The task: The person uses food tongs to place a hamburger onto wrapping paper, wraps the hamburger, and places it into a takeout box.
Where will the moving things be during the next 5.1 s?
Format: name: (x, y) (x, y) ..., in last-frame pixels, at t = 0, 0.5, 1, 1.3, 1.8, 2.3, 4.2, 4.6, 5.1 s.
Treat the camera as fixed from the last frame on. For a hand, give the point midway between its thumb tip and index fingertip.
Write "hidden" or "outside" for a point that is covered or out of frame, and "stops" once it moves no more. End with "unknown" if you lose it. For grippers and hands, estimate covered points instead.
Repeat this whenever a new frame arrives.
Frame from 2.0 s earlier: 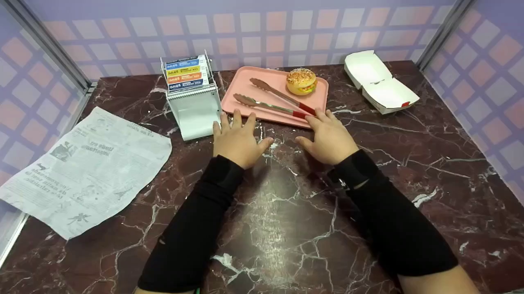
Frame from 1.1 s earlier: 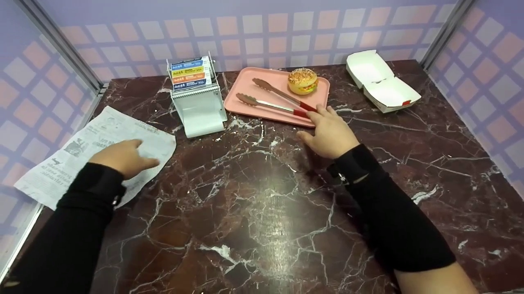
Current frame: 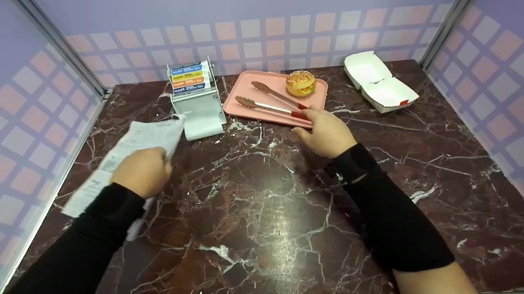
white printed wrapping paper: (123, 163) (221, 167) (259, 164) (276, 166) (276, 166) (274, 164) (271, 161) stops
red-handled metal tongs: (282, 105) (282, 105) (282, 105) (282, 105) (282, 105) (282, 105) (284, 103) (286, 100) (311, 89)
left hand: (165, 162) (265, 162) (306, 169) (281, 164) (243, 168) (244, 163) (255, 165) stops
right hand: (292, 118) (282, 115) (314, 120) (331, 125) (340, 138) (333, 121) (298, 113) (299, 105) (321, 100)

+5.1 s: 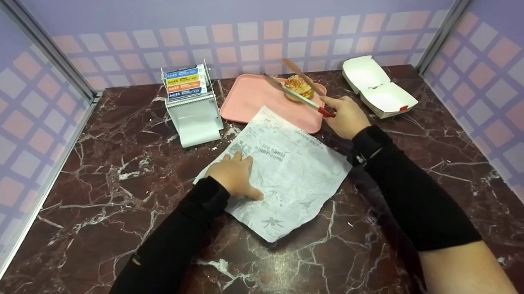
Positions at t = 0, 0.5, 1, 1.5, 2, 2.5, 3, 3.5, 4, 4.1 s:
red-handled metal tongs: (311, 95) (328, 98) (326, 107) (327, 107) (334, 104) (323, 130) (323, 151) (322, 155) stops
sesame-bun hamburger: (299, 88) (299, 88) (300, 87) (300, 88) (303, 81) (278, 119) (275, 150) (275, 156) stops
right hand: (321, 105) (339, 109) (338, 114) (340, 113) (349, 115) (347, 131) (347, 145) (348, 151) stops

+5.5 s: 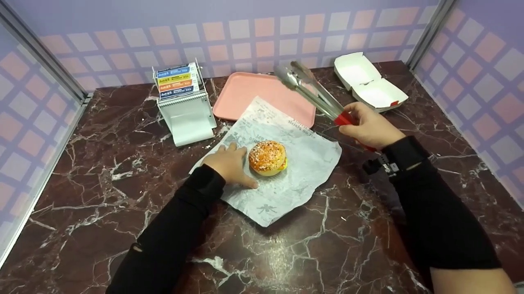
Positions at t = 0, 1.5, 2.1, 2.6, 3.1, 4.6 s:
red-handled metal tongs: (323, 100) (304, 101) stops
right hand: (337, 116) (317, 108) (317, 109) (317, 109) (297, 102) (277, 112)

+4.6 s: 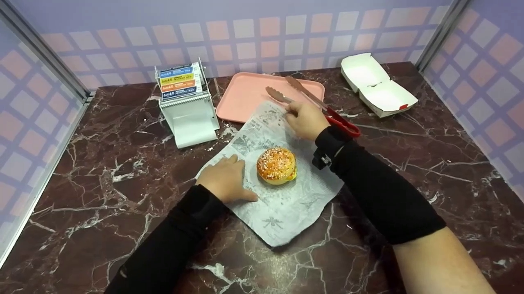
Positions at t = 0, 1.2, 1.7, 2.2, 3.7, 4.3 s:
white printed wrapping paper: (274, 172) (277, 182) stops
left hand: (248, 175) (249, 170) (249, 172) (262, 146) (277, 158) (277, 159)
right hand: (282, 114) (284, 147) (285, 154) (285, 156) (285, 166) (283, 190)

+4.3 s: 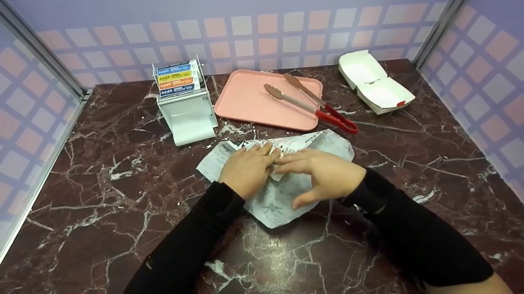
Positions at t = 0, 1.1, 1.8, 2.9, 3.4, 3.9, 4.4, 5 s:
white printed wrapping paper: (276, 177) (276, 164) (278, 160) (277, 157) (271, 160) (268, 162) (263, 162) (261, 162)
left hand: (275, 156) (270, 154) (265, 161) (266, 141) (265, 141) (256, 149) (249, 154) (233, 149)
right hand: (282, 186) (287, 163) (287, 145) (284, 138) (267, 157) (265, 159) stops

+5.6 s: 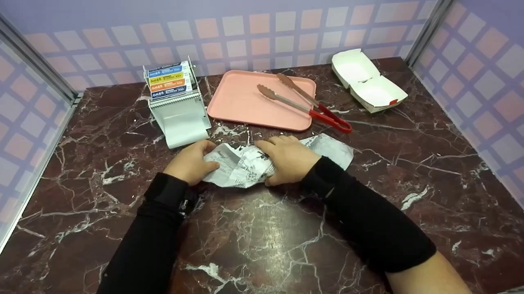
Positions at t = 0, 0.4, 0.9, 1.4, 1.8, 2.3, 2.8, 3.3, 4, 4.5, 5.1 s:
white printed wrapping paper: (256, 165) (257, 164) (256, 164) (256, 164) (256, 163) (258, 163) (263, 160) (274, 160) (277, 163) (281, 162) (291, 164)
left hand: (215, 152) (213, 151) (209, 160) (213, 152) (219, 145) (240, 134) (255, 134) (266, 143) (272, 147) (276, 147) (283, 148)
right hand: (258, 160) (259, 161) (260, 160) (260, 159) (261, 160) (261, 159) (257, 160) (269, 161) (272, 162) (279, 163) (286, 146)

